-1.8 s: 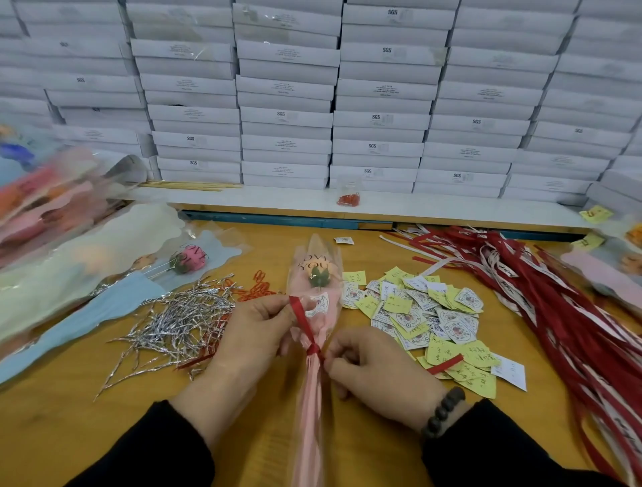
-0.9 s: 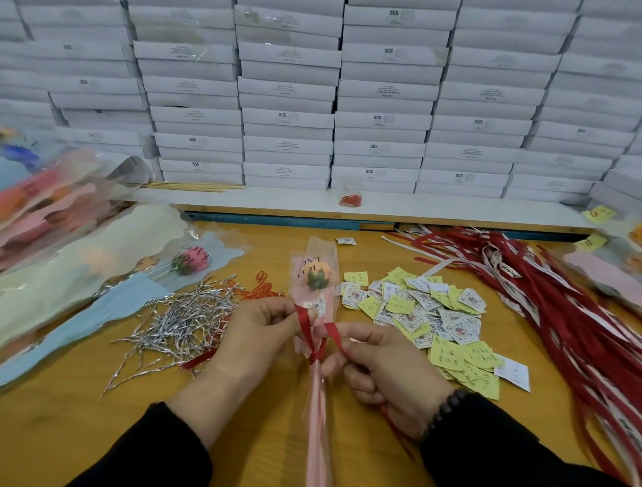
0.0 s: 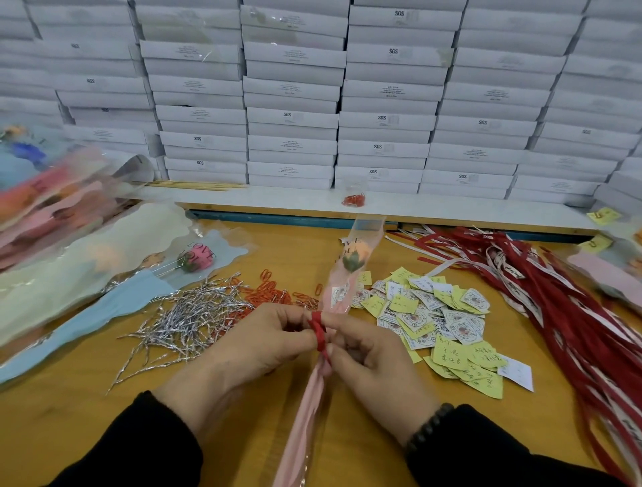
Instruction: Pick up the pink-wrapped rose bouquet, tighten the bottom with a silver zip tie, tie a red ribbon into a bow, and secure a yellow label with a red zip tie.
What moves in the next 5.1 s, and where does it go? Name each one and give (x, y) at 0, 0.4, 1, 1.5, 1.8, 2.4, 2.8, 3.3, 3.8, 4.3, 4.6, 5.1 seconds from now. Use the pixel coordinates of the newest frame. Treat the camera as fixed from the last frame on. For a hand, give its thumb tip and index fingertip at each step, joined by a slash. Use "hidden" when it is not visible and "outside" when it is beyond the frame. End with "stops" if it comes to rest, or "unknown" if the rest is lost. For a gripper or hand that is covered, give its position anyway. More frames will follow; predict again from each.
pink-wrapped rose bouquet: (329, 336) (331, 340) (340, 335) (353, 323) (353, 324) (349, 340) (344, 336) (320, 329) (307, 356) (269, 370) (254, 389) (237, 403)
red ribbon: (319, 333) (327, 347) (339, 347) (351, 327) (353, 330) (351, 355) (347, 348) (310, 341) (279, 392) (213, 424) (193, 426) (156, 444)
left hand: (330, 339)/(335, 344) (324, 351)/(323, 356) (307, 338)/(306, 348) (305, 333)/(302, 342) (302, 332)/(301, 343) (310, 337)/(306, 346) (328, 332)/(324, 337) (316, 329)/(306, 307) (287, 386)/(307, 315) (283, 398)/(302, 368) (280, 407)/(295, 383) (285, 364)/(293, 363)
right hand: (323, 346)/(302, 314) (325, 352)/(331, 349) (363, 359)/(369, 360) (384, 336)/(392, 335) (389, 329)/(406, 330) (358, 329)/(366, 345) (350, 337)/(351, 349) (326, 341)/(325, 356) (353, 300)/(353, 310) (338, 298)/(328, 320) (341, 307)/(354, 324) (350, 293)/(339, 307)

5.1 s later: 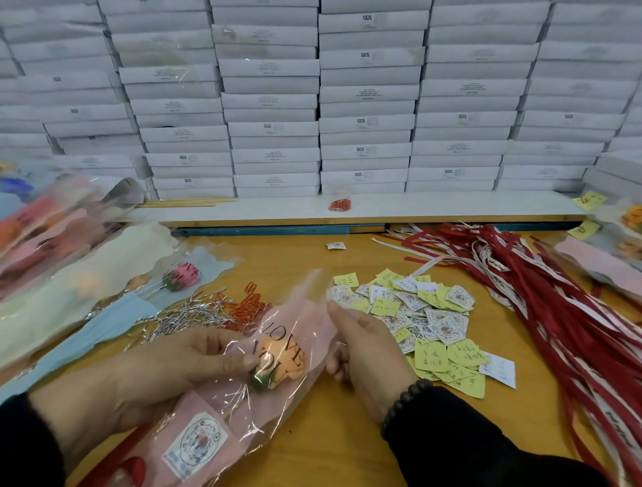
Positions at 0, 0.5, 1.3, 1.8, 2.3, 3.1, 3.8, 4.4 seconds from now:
pink-wrapped rose bouquet: (211, 422) (230, 423) (238, 423) (252, 427) (257, 424) (260, 428) stops
yellow label: hidden hidden hidden hidden (379, 278) (288, 310) (293, 322) (295, 329)
left hand: (257, 379)/(269, 376) (292, 316)/(282, 339) (282, 309)/(288, 316) (295, 318)/(295, 332) (294, 317)/(291, 332) (286, 317)/(293, 332) (288, 316)/(290, 333) (281, 295)/(303, 329)
right hand: (324, 301)/(315, 316) (291, 348)/(296, 334) (328, 314)/(334, 329) (383, 309)/(385, 287) (387, 282)/(385, 292) (302, 319)/(299, 323) (303, 304)/(303, 303) (301, 313)/(306, 324)

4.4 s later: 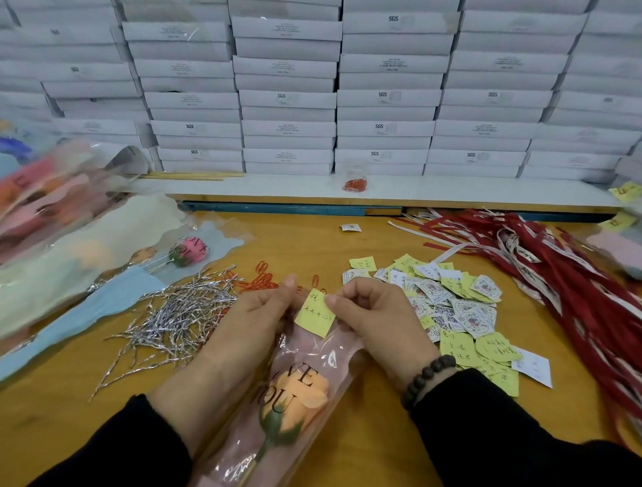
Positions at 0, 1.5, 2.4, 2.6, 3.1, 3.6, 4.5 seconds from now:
yellow label: (315, 313) (316, 327) (321, 325) stops
red paper clip: hidden (324, 297) (338, 288) (325, 291) (330, 294) (333, 296) (329, 300)
left hand: (302, 276)/(323, 314) (314, 314)/(308, 330) (320, 310)/(320, 325) (321, 310)/(318, 324) (323, 311)/(323, 323) stops
right hand: (321, 296)/(326, 308) (336, 285)/(328, 287) (328, 291)/(325, 282) (327, 287)/(312, 289) (334, 297)/(325, 290) (330, 285)/(321, 290) (330, 292)/(323, 295)

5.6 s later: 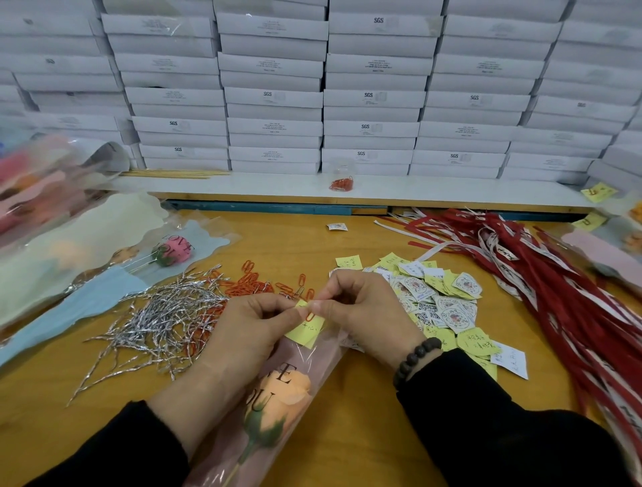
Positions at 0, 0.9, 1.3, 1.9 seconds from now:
pink-wrapped rose bouquet: (267, 417) (267, 386) (286, 378) (296, 299)
red ribbon: hidden hidden (239, 420) (300, 328)
yellow label: (305, 325) (301, 297) (279, 255) (243, 186)
red paper clip: (310, 312) (306, 291) (283, 250) (246, 183)
left hand: (309, 310)/(311, 320) (289, 287)/(296, 307) (300, 357)/(315, 371) (287, 260)/(288, 250)
right hand: (305, 304)/(314, 308) (319, 305)/(330, 270) (376, 249)/(393, 220) (298, 303)/(320, 322)

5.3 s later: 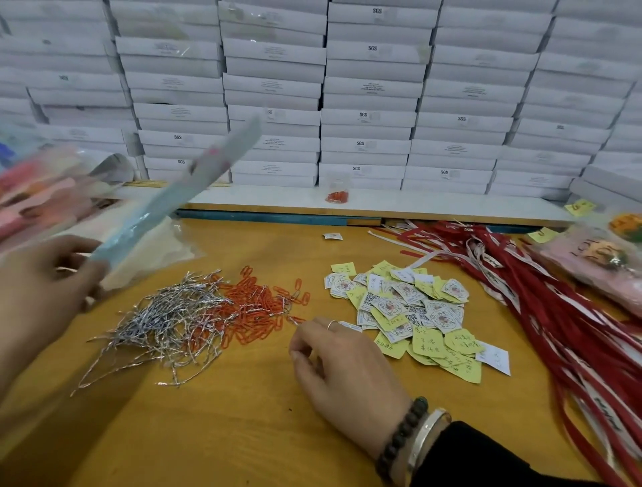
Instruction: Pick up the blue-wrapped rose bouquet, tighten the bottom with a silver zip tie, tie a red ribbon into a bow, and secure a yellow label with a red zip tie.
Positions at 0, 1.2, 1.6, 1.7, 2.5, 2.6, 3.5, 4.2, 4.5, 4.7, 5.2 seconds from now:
blue-wrapped rose bouquet: (125, 239) (325, 322) (317, 319) (318, 320) (337, 329) (334, 332) (328, 332) (324, 333) (324, 333) (321, 331) (311, 330)
left hand: (120, 259)/(118, 245) (339, 339)/(346, 343) (329, 325)/(334, 326) (331, 329)/(333, 334) (327, 333)/(331, 335) (322, 330)/(327, 332) (312, 328)/(320, 330) (323, 338)/(328, 340) (324, 341)/(332, 341) (317, 337)/(321, 336) (310, 328)/(314, 327)
right hand: (289, 343)/(286, 348) (326, 312)/(320, 303) (312, 319)/(311, 332) (317, 322)/(313, 328) (328, 325)/(322, 323) (324, 326)/(320, 324) (313, 340)/(306, 332) (306, 348)/(302, 344) (306, 347)/(303, 344) (302, 340)/(312, 340) (324, 320)/(328, 334)

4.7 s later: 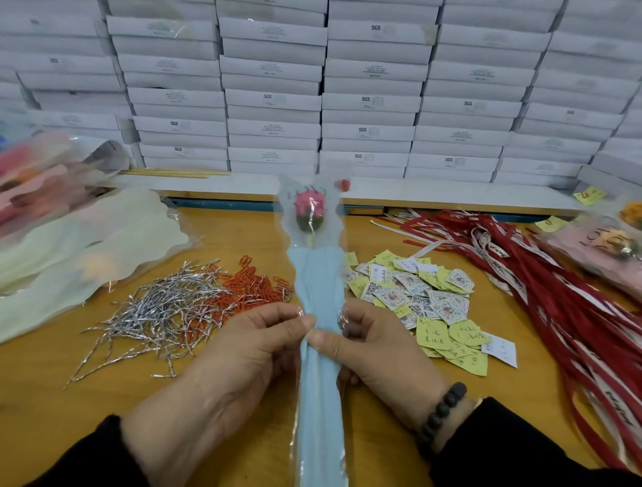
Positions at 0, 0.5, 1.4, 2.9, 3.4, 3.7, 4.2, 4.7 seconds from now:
blue-wrapped rose bouquet: (322, 323) (313, 321) (316, 324) (333, 320) (312, 316) (260, 298) (256, 308) (282, 317)
silver twist tie: hidden hidden hidden hidden hidden (296, 311) (289, 301) (326, 271)
left hand: (317, 329)/(322, 328) (311, 320)/(314, 318) (323, 334)/(329, 331) (339, 318)/(337, 330) (321, 307)/(328, 324) (269, 282)/(274, 288) (269, 287)/(274, 294) (294, 298)/(297, 315)
right hand: (301, 332)/(313, 332) (325, 311)/(330, 325) (319, 330)/(320, 332) (332, 311)/(327, 307) (339, 281)/(327, 310) (302, 303)/(300, 303) (294, 289)/(294, 298) (334, 283)/(333, 289)

